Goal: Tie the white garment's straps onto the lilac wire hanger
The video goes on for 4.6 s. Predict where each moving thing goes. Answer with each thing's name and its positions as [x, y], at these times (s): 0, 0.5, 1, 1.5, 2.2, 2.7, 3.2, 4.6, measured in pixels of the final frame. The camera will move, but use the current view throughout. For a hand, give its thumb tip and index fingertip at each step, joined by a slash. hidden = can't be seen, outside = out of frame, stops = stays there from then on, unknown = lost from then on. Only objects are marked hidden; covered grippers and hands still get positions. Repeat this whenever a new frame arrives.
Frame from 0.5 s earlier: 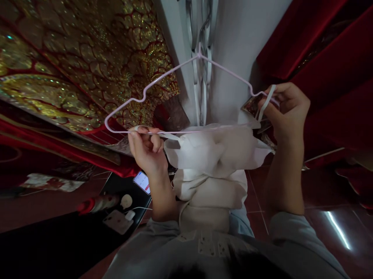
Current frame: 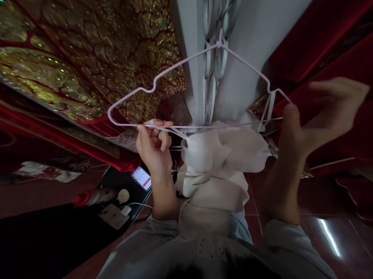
lilac wire hanger: [211, 89] [220, 86] [225, 85] [219, 86] [218, 88] [217, 86] [215, 87] [215, 89]
white strappy garment: [218, 172] [212, 172] [208, 170] [210, 173] [207, 172] [208, 172] [214, 170] [208, 174]
left hand: [132, 116]/[158, 128] [146, 126]/[145, 117] [132, 105]/[127, 104] [167, 135]/[164, 133] [182, 163]/[176, 160] [161, 125]/[160, 113] [165, 119]/[168, 121] [140, 125]/[134, 127]
right hand: [278, 106]/[288, 97] [232, 120]/[234, 121] [233, 116]/[239, 120] [231, 119]/[234, 121] [233, 117]/[235, 118] [232, 121]/[231, 117] [251, 111]/[255, 103] [222, 130]/[219, 127]

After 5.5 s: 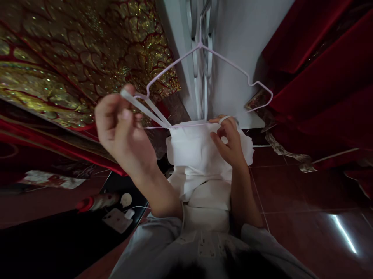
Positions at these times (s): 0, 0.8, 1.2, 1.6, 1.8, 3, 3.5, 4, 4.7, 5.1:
left hand: [134, 109]/[119, 99] [144, 120]/[150, 115] [144, 121]/[150, 120] [145, 123]/[153, 122] [145, 123]/[152, 122] [153, 107]/[131, 95] [136, 117]/[140, 118] [141, 121]/[152, 129] stops
right hand: [212, 134]/[208, 126] [216, 132]/[208, 122] [283, 105]/[281, 94] [254, 90]/[259, 87] [258, 91]/[266, 82] [217, 136]/[215, 123] [215, 135]/[214, 123] [246, 109]/[247, 106] [283, 80]/[289, 96] [326, 98]/[307, 94]

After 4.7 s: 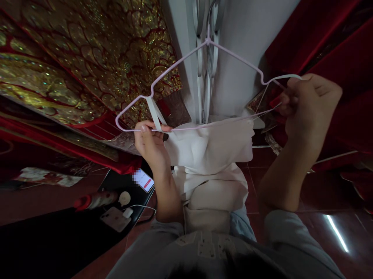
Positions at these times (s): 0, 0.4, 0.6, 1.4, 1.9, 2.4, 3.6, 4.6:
left hand: [140, 122]/[152, 129] [141, 121]/[153, 128] [143, 120]/[154, 128] [120, 119]/[137, 124] [146, 126]/[148, 118] [146, 123]/[155, 126] [121, 118]/[127, 114] [137, 114]/[151, 125]
right hand: [288, 80]/[293, 97] [329, 100]/[310, 96] [271, 107]/[264, 105] [245, 117]/[239, 105] [245, 117]/[242, 109] [297, 92]/[302, 88] [222, 136]/[219, 124] [247, 116]/[248, 106]

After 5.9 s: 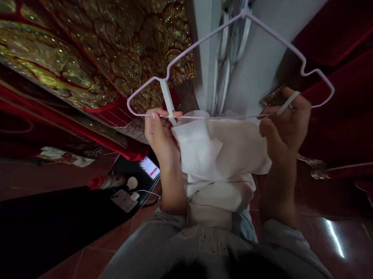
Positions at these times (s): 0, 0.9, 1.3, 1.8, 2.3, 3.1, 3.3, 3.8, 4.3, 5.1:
lilac wire hanger: [238, 70] [236, 71] [237, 71] [228, 73] [229, 72] [232, 73] [236, 72] [241, 70] [235, 70] [232, 74]
white strappy garment: [219, 167] [204, 168] [206, 168] [213, 167] [215, 164] [214, 167] [216, 169] [205, 167] [209, 168] [215, 169]
left hand: [151, 105]/[164, 119] [106, 99]/[127, 99] [145, 117]/[140, 108] [158, 113]/[162, 109] [153, 109]/[170, 121] [161, 108]/[173, 121] [161, 113]/[177, 121] [128, 102]/[131, 102] [141, 92]/[149, 96] [154, 112]/[163, 120]
right hand: [258, 124]/[281, 95] [260, 112]/[282, 93] [259, 114]/[277, 91] [252, 118]/[269, 95] [319, 88]/[326, 82] [316, 80]/[313, 68] [250, 123]/[248, 112] [235, 127]/[235, 118] [229, 130]/[228, 118] [276, 93]/[275, 90]

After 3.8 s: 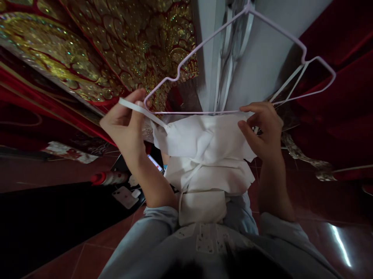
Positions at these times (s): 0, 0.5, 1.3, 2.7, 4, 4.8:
lilac wire hanger: [244, 64] [238, 65] [235, 67] [241, 65] [236, 64] [232, 67]
white strappy garment: [206, 162] [210, 163] [216, 164] [212, 164] [214, 165] [217, 163]
left hand: [132, 97]/[135, 95] [145, 88]/[153, 91] [158, 105]/[166, 114] [171, 74]/[172, 99] [188, 106]/[189, 109] [180, 93]/[181, 111]
right hand: [238, 122]/[238, 114] [231, 126]/[230, 114] [279, 87]/[279, 84] [249, 115]/[252, 109] [246, 118]/[245, 110] [292, 83]/[304, 78]

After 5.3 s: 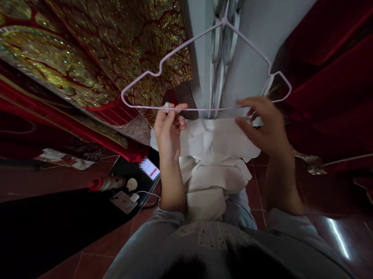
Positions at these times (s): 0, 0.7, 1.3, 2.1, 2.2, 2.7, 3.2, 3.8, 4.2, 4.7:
lilac wire hanger: [217, 68] [227, 69] [226, 68] [227, 68] [223, 70] [222, 71] [217, 70] [228, 70] [238, 69] [237, 71]
left hand: [175, 105]/[173, 109] [157, 90]/[146, 86] [162, 104]/[171, 114] [125, 100]/[127, 96] [145, 105]/[150, 108] [155, 101]/[170, 115] [151, 93]/[168, 114] [167, 106]/[170, 110] [151, 107]/[137, 100] [149, 89]/[152, 99]
right hand: [233, 121]/[233, 107] [240, 117]/[242, 109] [237, 120]/[239, 110] [240, 120]/[239, 109] [237, 122]/[237, 110] [264, 95]/[264, 97] [287, 76]/[281, 69] [243, 108]/[242, 112] [255, 103]/[252, 111] [250, 111]/[247, 111]

